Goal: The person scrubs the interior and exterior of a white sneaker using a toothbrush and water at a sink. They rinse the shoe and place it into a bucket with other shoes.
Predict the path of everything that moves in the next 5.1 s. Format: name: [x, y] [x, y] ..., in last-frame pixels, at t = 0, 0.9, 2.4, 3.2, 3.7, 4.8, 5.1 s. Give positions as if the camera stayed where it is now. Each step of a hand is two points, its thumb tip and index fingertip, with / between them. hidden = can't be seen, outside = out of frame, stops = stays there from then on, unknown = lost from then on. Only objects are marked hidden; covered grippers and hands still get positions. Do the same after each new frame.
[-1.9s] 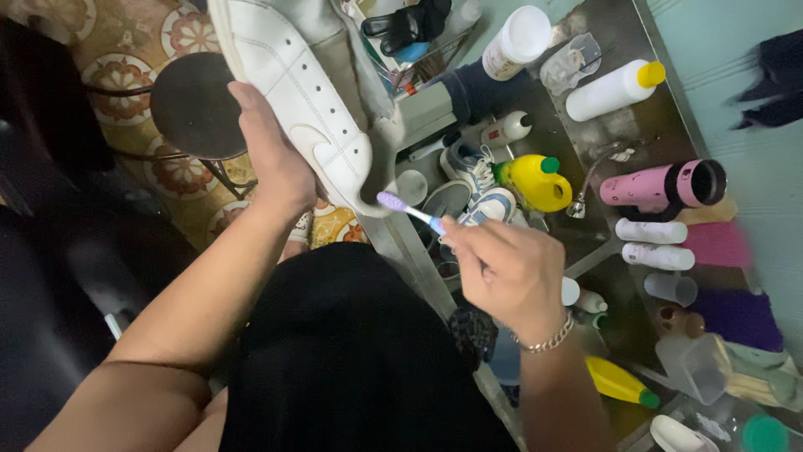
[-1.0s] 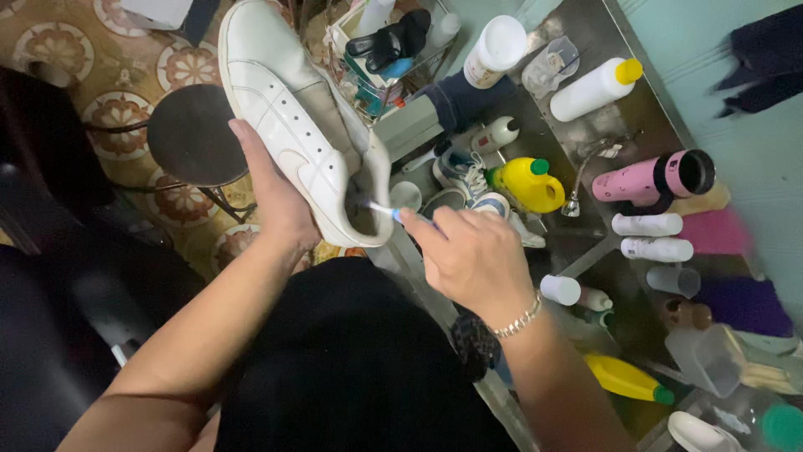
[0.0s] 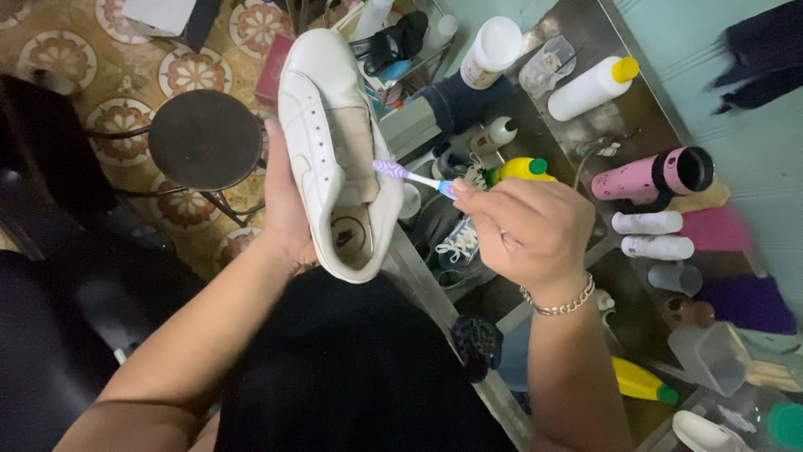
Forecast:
white laceless leather sneaker: [336, 153] [305, 111] [303, 132] [520, 289] [541, 346] [573, 313] [573, 313]
purple and blue toothbrush: [424, 180] [389, 214] [396, 199] [508, 319] [534, 366] [482, 294] [494, 328]
left hand: [266, 120]/[354, 117] [234, 123]/[287, 97] [266, 165]/[296, 137] [525, 249]/[521, 256] [476, 291]/[466, 280] [331, 284]/[329, 267] [223, 328]/[217, 313]
right hand: [464, 197]/[463, 204] [417, 245]/[398, 216] [425, 221]/[421, 221] [510, 348]/[512, 328] [541, 360]/[535, 358] [489, 302]/[479, 308] [503, 339]/[490, 338]

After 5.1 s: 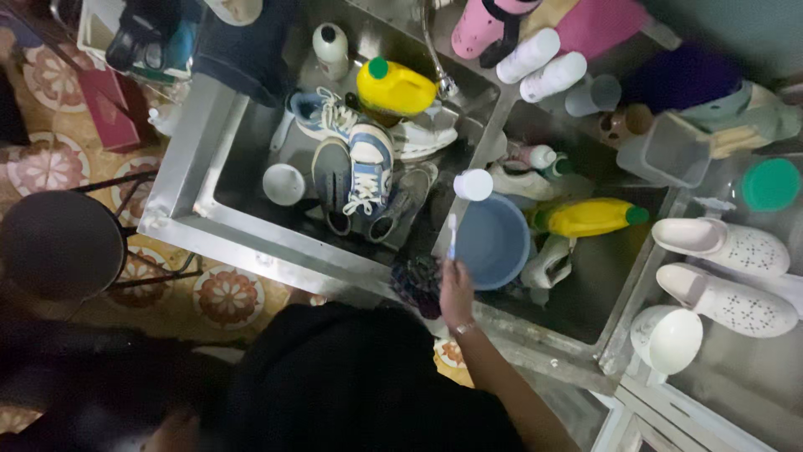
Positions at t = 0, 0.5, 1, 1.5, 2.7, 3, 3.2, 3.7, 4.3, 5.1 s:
purple and blue toothbrush: [452, 241] [346, 166] [300, 128] stops
clear plastic measuring cup with laces: outside outside outside outside [449, 121] [454, 115] [455, 111] [457, 107] [457, 107] [442, 150]
flexible metal faucet: [430, 50] [430, 50] [430, 50] [430, 50] [430, 50] [430, 50] [430, 50] [430, 50] [430, 50] [418, 38]
left hand: [194, 395]/[185, 384] [216, 264]/[163, 262] [240, 205]/[151, 235] [228, 202]/[151, 223] [220, 211]/[160, 221] [222, 204]/[159, 222] [221, 204]/[160, 223] [220, 201]/[158, 219] [221, 204]/[162, 219] [436, 42]/[411, 38]
right hand: [448, 259]/[438, 263] [341, 182]/[340, 179] [430, 39]/outside [380, 44]/[393, 27] [430, 137]/[432, 142] [436, 126]/[436, 141] [438, 121]/[442, 128] [441, 119]/[443, 129] [443, 121]/[443, 131] [424, 174]/[431, 166]

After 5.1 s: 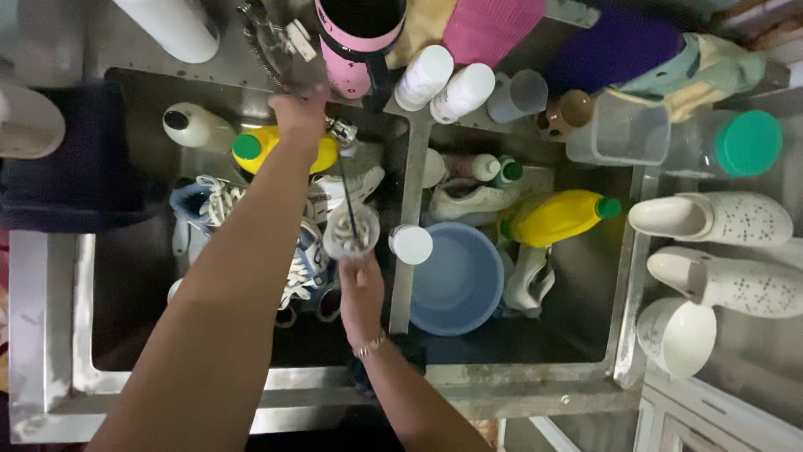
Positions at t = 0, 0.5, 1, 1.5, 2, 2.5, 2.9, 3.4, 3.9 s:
clear plastic measuring cup with laces: [351, 231] [343, 282] [284, 281] [285, 298] [276, 266] [269, 222] [269, 221] [264, 225] [218, 227]
flexible metal faucet: [291, 90] [264, 142] [266, 125] stops
blue and white laced sneaker: [305, 257] [305, 257] [305, 257] [287, 236] [349, 226] stops
left hand: [318, 85]/[288, 88] [282, 150]/[280, 151] [268, 164]/[239, 154] [258, 245]/[253, 215] [236, 312]/[234, 296] [161, 380]/[135, 392] [148, 366]/[136, 382] [136, 367]/[130, 384] [136, 371]/[133, 379]
right hand: [343, 259]/[353, 239] [348, 308]/[350, 290] [294, 306]/[306, 315] [304, 323]/[310, 315] [295, 284]/[304, 278] [284, 240]/[293, 250] [284, 241]/[293, 251] [281, 243]/[291, 254] [254, 247]/[263, 247]

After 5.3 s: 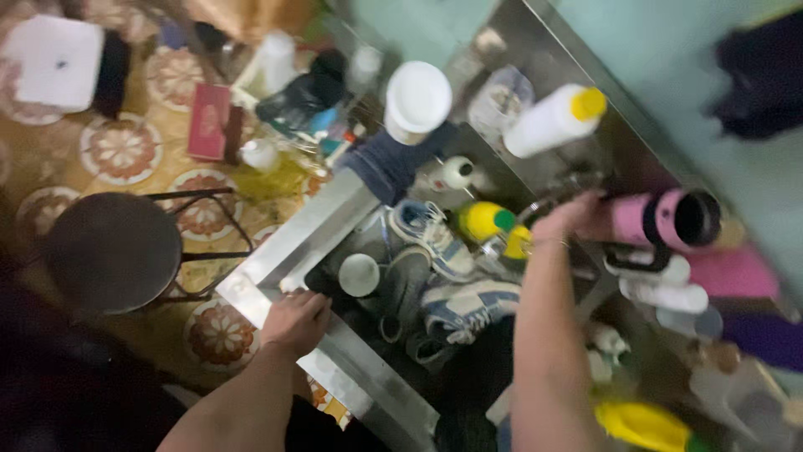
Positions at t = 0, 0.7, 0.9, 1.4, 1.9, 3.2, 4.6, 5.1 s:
left hand: [329, 305]/[321, 307] [303, 358]/[297, 330] [164, 447]/[190, 411] outside outside [57, 271]/[53, 245] unknown
right hand: [599, 187]/[586, 174] [355, 375]/[359, 367] [340, 409]/[350, 403] [270, 373]/[271, 355] outside outside [349, 451]/[349, 447] outside

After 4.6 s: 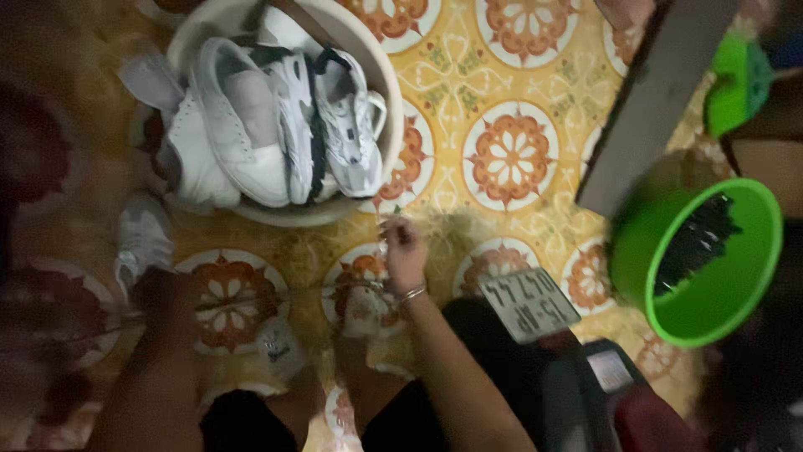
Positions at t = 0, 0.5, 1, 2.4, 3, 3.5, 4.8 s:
white sneaker with grey stripes: [142, 241] [142, 244] [134, 128] [297, 135] [341, 173] hidden outside
right hand: [388, 220]/[384, 220] [345, 128]/[363, 67] [347, 120]/[339, 64] [387, 123]/[391, 129] [467, 180]/[448, 176] unknown

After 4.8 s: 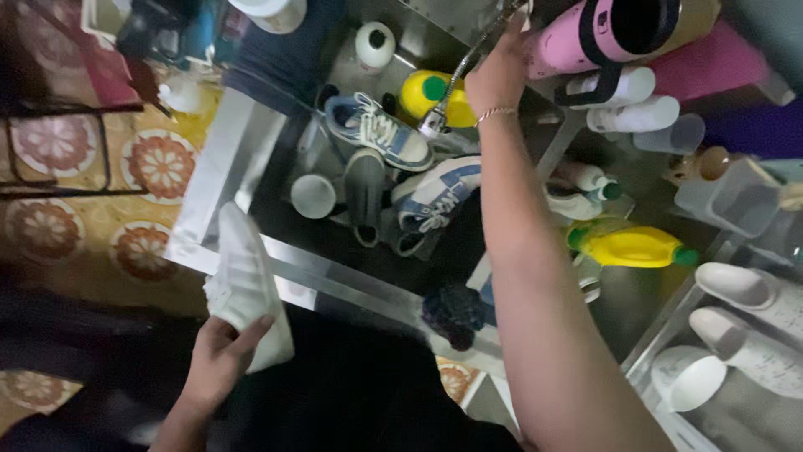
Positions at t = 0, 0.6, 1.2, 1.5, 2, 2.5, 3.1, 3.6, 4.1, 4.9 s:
flexible metal faucet: [459, 73] [459, 73] [459, 73] [459, 73] [459, 73] [459, 73] [459, 73] [459, 73] [459, 73] [510, 124]
white sneaker with grey stripes: [248, 289] [312, 267] [245, 316] [232, 307] [237, 324] [273, 337] [346, 343] [338, 325] [330, 308] [382, 227]
white scrub brush: hidden [309, 134] [314, 129] [322, 152] [420, 184] [412, 200] [406, 389] [431, 317] hidden hidden
left hand: [268, 320]/[268, 319] [335, 300]/[327, 288] [267, 350]/[255, 334] [247, 346]/[243, 327] [260, 371]/[260, 363] [301, 394]/[302, 371] [369, 415]/[367, 390] [355, 411]/[337, 401] [352, 365]/[347, 342] [392, 260]/[390, 243]
right hand: [482, 51]/[522, 8] [393, 154]/[386, 143] [302, 131]/[304, 127] [316, 152]/[315, 150] [415, 175]/[415, 175] [410, 207]/[414, 185] [401, 359]/[412, 343] [429, 314]/[440, 295] [445, 122]/[439, 120] [438, 155]/[453, 155]

